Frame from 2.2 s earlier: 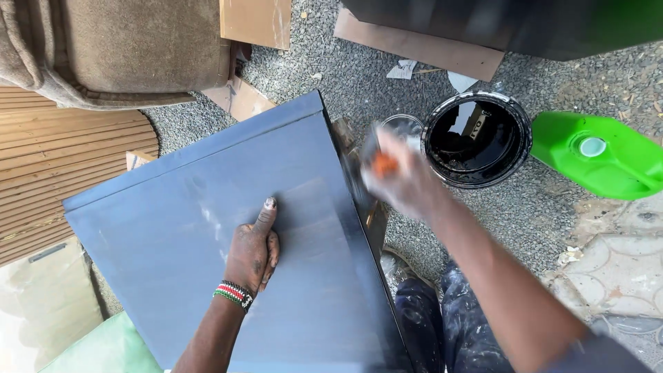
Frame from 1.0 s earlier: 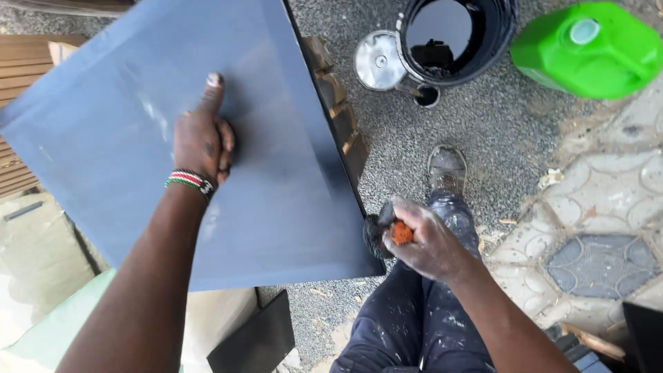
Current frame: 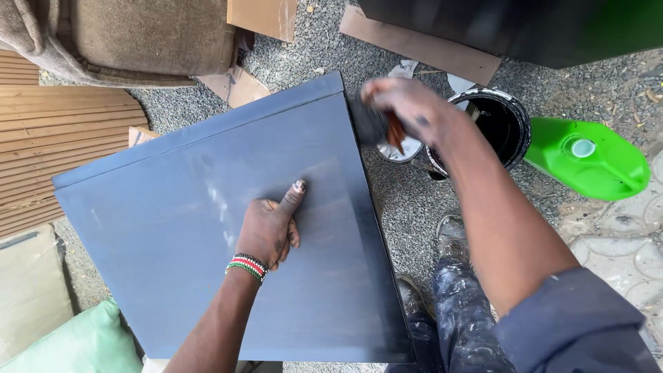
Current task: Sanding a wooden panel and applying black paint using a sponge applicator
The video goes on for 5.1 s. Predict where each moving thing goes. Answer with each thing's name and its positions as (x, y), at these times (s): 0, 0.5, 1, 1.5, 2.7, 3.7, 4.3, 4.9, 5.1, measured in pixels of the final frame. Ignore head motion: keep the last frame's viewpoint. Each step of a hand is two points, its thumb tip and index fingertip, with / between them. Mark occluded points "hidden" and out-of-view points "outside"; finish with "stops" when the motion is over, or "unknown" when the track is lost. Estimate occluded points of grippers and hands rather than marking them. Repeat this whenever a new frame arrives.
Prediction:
black sponge applicator with orange cloth grip: (377, 124) (377, 133) (421, 307) (430, 370) (297, 94) (255, 115) (272, 125) (425, 132) (440, 168)
left hand: (303, 179)/(289, 241) (308, 205)/(291, 242) (300, 194)/(291, 238) (304, 210)/(295, 246) (302, 212)/(288, 252) (296, 216)/(292, 246) (297, 213)/(292, 244) (302, 207)/(287, 250) (305, 205)/(288, 248)
right hand: (374, 105)/(369, 108) (372, 114)/(356, 107) (417, 296)/(406, 288) outside (322, 77)/(283, 82) (263, 112)/(246, 108) (280, 124)/(273, 113) (419, 122)/(428, 101) (451, 157)/(450, 147)

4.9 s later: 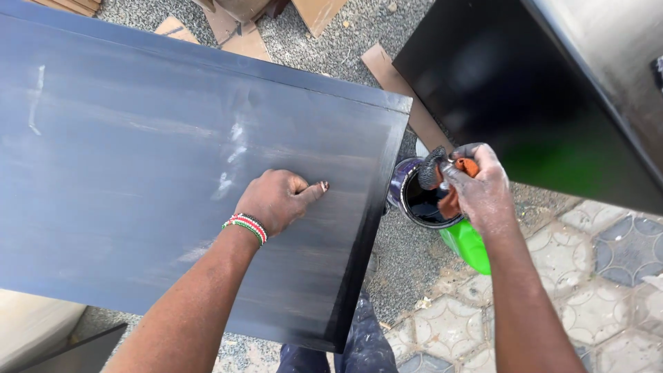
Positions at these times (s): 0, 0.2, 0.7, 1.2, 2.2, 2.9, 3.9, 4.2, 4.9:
black sponge applicator with orange cloth grip: (442, 174) (428, 204) (426, 277) outside (314, 351) (285, 346) (286, 344) (295, 346) (344, 319)
large blue-grey wooden panel cabinet: (186, 176) (186, 176) (186, 176) (186, 176) (209, 208) (217, 201) (214, 207) (217, 208) (216, 168)
left hand: (325, 185)/(289, 217) (327, 185)/(292, 216) (329, 187)/(296, 217) (249, 324)/(265, 326) (238, 330)/(249, 326) (257, 330)/(259, 322) (256, 289)/(265, 277) (255, 343)/(262, 322) (334, 241)/(310, 266)
right hand: (443, 165)/(455, 154) (442, 200)/(441, 193) (447, 264)/(434, 249) outside/(362, 362) (320, 332)/(348, 303) (289, 307)/(296, 322) (284, 307)/(293, 309) (294, 313)/(302, 313) (344, 324)/(351, 312)

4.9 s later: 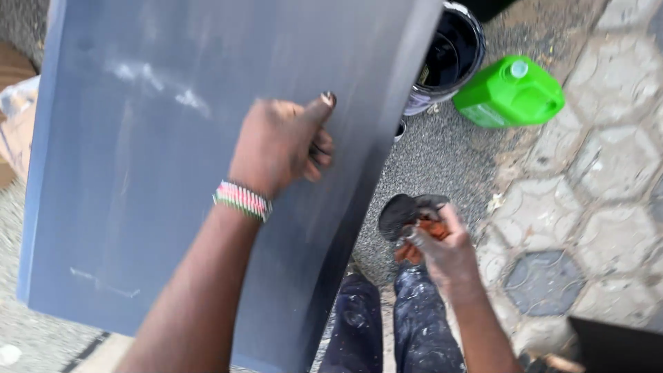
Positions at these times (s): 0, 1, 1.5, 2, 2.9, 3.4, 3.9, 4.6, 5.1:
black sponge applicator with orange cloth grip: (409, 225) outside (406, 168) (379, 183) (396, 93) (382, 222) outside (360, 331) (374, 348)
left hand: (330, 97)/(322, 148) (351, 99)/(303, 121) (350, 90)/(307, 121) (347, 85)/(308, 118) (336, 68)/(306, 121) (346, 54)/(311, 114) (348, 57)/(311, 123) (350, 50)/(314, 122) (310, 144)/(289, 174)
right hand: (411, 229)/(413, 215) outside (407, 160)/(404, 162) (389, 172)/(386, 173) (409, 92)/(387, 73) (393, 212)/(385, 208) outside (351, 322)/(349, 308) (391, 321)/(362, 315)

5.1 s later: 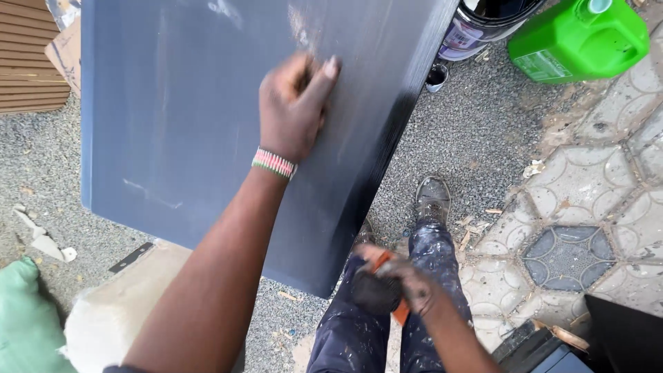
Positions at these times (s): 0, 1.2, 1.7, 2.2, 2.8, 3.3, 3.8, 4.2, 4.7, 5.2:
black sponge applicator with orange cloth grip: (379, 288) (503, 144) outside outside outside (504, 1) (521, 14) (528, 42) (442, 145) (455, 201)
left hand: (339, 66)/(314, 99) (370, 15)/(351, 41) (531, 55)/(501, 34) (506, 44)/(473, 50) (461, 47)/(459, 54) (457, 49)/(463, 55) (463, 58)/(475, 56) (523, 79)/(532, 79) (351, 30)/(344, 61) (316, 22)/(312, 50)
right hand: (399, 266)/(371, 259) (509, 135)/(504, 134) outside outside outside outside (526, 9)/(518, 6) (542, 28)/(522, 21) (457, 151)/(453, 147) (456, 206)/(457, 191)

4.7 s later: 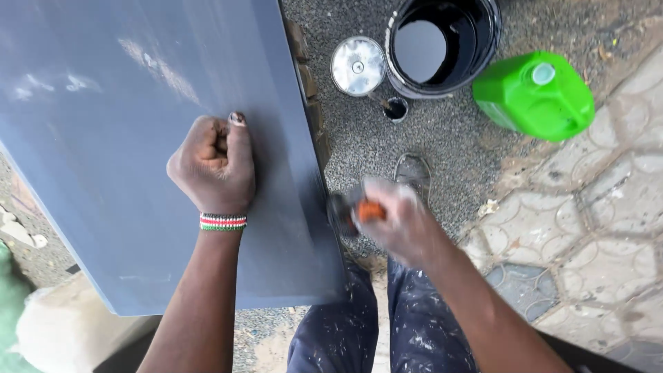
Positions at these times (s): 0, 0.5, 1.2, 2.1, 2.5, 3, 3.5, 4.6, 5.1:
black sponge applicator with orange cloth grip: (354, 212) (354, 276) (320, 85) (354, 251) (325, 105) outside outside (360, 243) (370, 295)
left hand: (235, 115)/(230, 144) (202, 100)/(200, 127) (236, 93)/(204, 124) (196, 25)/(189, 69) (192, 11)/(183, 52) (210, 22)/(187, 56) (199, 17)/(189, 64) outside/(181, 37) (198, 21)/(195, 40)
right hand: (368, 220)/(366, 215) (357, 279)/(356, 267) (321, 98)/(325, 87) (352, 271)/(358, 254) (333, 117)/(328, 95) outside outside (363, 238)/(347, 226) (377, 301)/(368, 289)

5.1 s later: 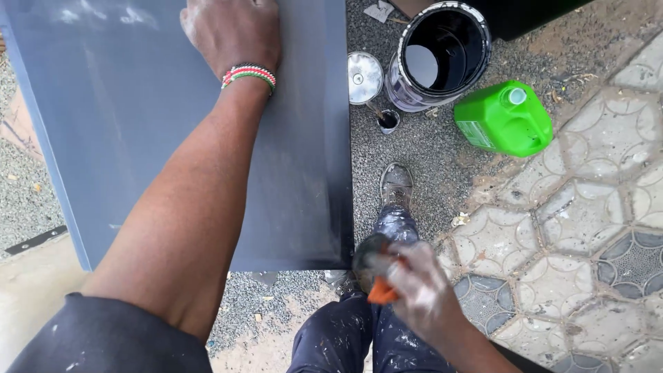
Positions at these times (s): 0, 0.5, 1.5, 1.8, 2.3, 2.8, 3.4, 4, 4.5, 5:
black sponge applicator with orange cloth grip: (375, 268) (348, 95) outside outside outside outside (362, 172) (360, 302) (348, 328) (309, 316)
large blue-grey wooden panel cabinet: (192, 109) (192, 109) (192, 109) (192, 109) (192, 109) (192, 109) (192, 109) (192, 109) (192, 109) (257, 123)
left hand: outside/(243, 8) outside outside/(249, 20) outside/(251, 24) outside/(248, 27) outside/(247, 22) outside/(248, 1) outside/(234, 16) (250, 274)/(268, 299) (157, 247)/(162, 240)
right hand: (380, 276)/(375, 261) (369, 119)/(341, 93) outside outside outside outside (369, 171)/(343, 155) (369, 298)/(358, 290) (347, 324)/(353, 320) (285, 312)/(292, 277)

